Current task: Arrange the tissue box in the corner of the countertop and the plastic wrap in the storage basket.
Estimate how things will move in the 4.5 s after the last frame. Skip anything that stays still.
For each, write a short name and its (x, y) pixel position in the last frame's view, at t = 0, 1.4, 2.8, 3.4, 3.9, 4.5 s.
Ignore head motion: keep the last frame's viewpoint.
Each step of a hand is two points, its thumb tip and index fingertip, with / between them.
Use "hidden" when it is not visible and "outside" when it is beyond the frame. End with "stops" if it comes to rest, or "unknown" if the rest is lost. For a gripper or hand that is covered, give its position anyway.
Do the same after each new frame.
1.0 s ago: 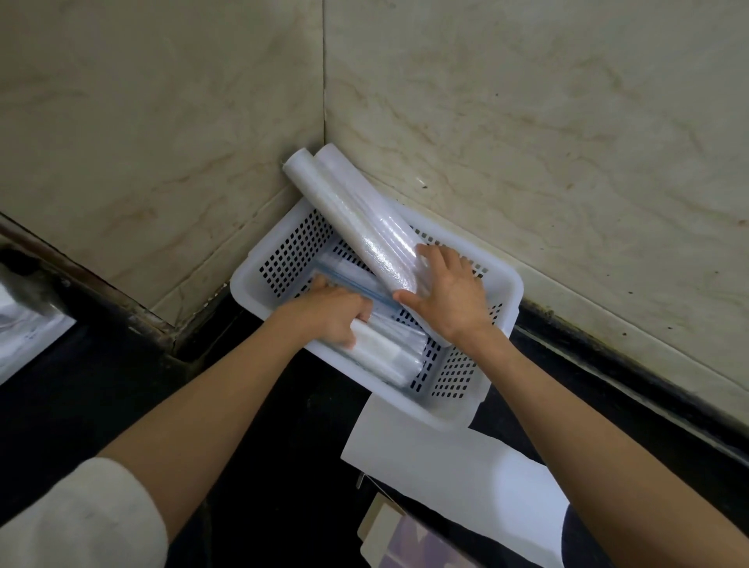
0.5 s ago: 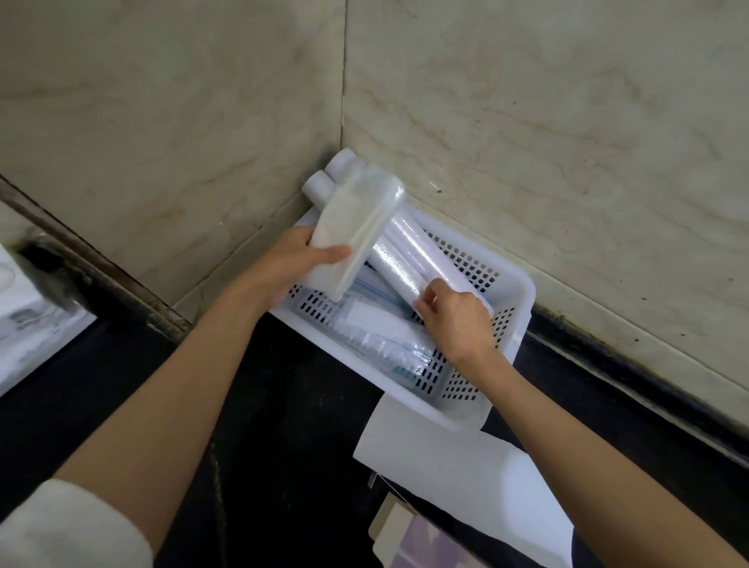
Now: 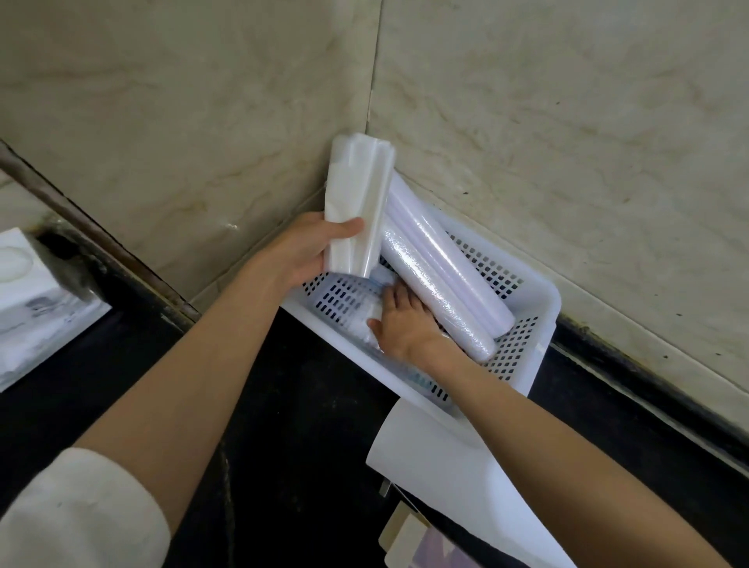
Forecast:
white folded plastic bag bundle: (357, 205) (367, 223) (397, 349) (391, 349) (396, 356) (407, 358)
clear zip bags with blue seals: (372, 322) (417, 352) (450, 337) (408, 337) (405, 346) (417, 342)
left hand: (366, 224)/(364, 221) (373, 241)/(367, 227) (387, 329)/(389, 314) (388, 310)/(395, 285) (383, 318)/(391, 312) (386, 391)/(395, 351)
right hand: (370, 316)/(386, 278) (411, 334)/(406, 326) (444, 311)/(483, 317) (402, 327)/(413, 313) (424, 346)/(415, 337) (502, 447)/(488, 418)

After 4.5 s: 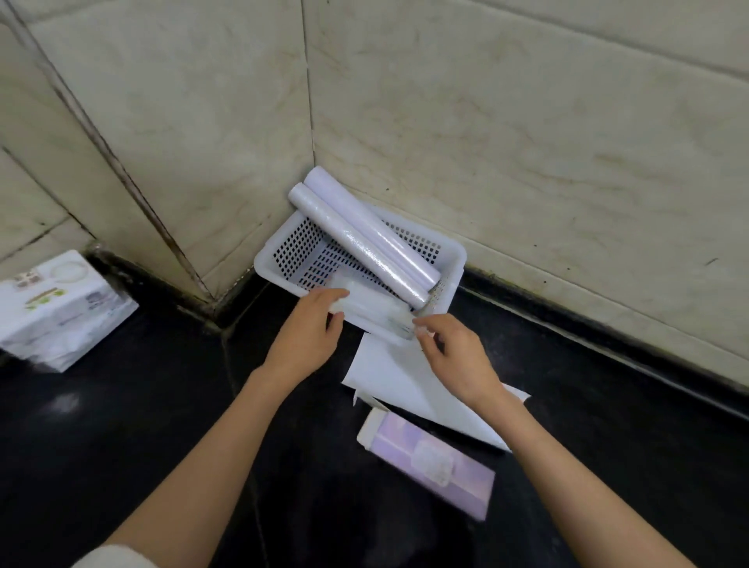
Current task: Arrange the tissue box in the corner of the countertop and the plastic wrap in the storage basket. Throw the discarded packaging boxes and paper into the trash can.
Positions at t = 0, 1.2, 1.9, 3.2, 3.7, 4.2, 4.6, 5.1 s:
white printed tissue box: (49, 297) (81, 294) (7, 365) (61, 325) (61, 325) (61, 325) (61, 325) hidden
soft white tissue pack: (80, 336) (80, 336) (52, 288) (25, 289) (25, 289) (25, 289) (25, 289) hidden
purple packaging box: (429, 463) (429, 463) (429, 463) (429, 463) (429, 463) (425, 459) (412, 468) (541, 519)
white packaging paper sheet: (424, 386) (424, 386) (424, 386) (424, 386) (424, 386) (423, 390) (418, 400) outside
left hand: (341, 312)/(345, 289) (65, 324)/(24, 271) (29, 378)/outside (74, 383)/(38, 367) (325, 437)/(321, 391) (420, 483)/(438, 428) (419, 502)/(428, 443) outside/(579, 519)
right hand: (418, 332)/(411, 321) (129, 306)/(139, 294) (84, 253)/(90, 258) (116, 314)/(125, 296) (402, 422)/(399, 389) (461, 442)/(473, 367) (486, 413)/(480, 410) outside

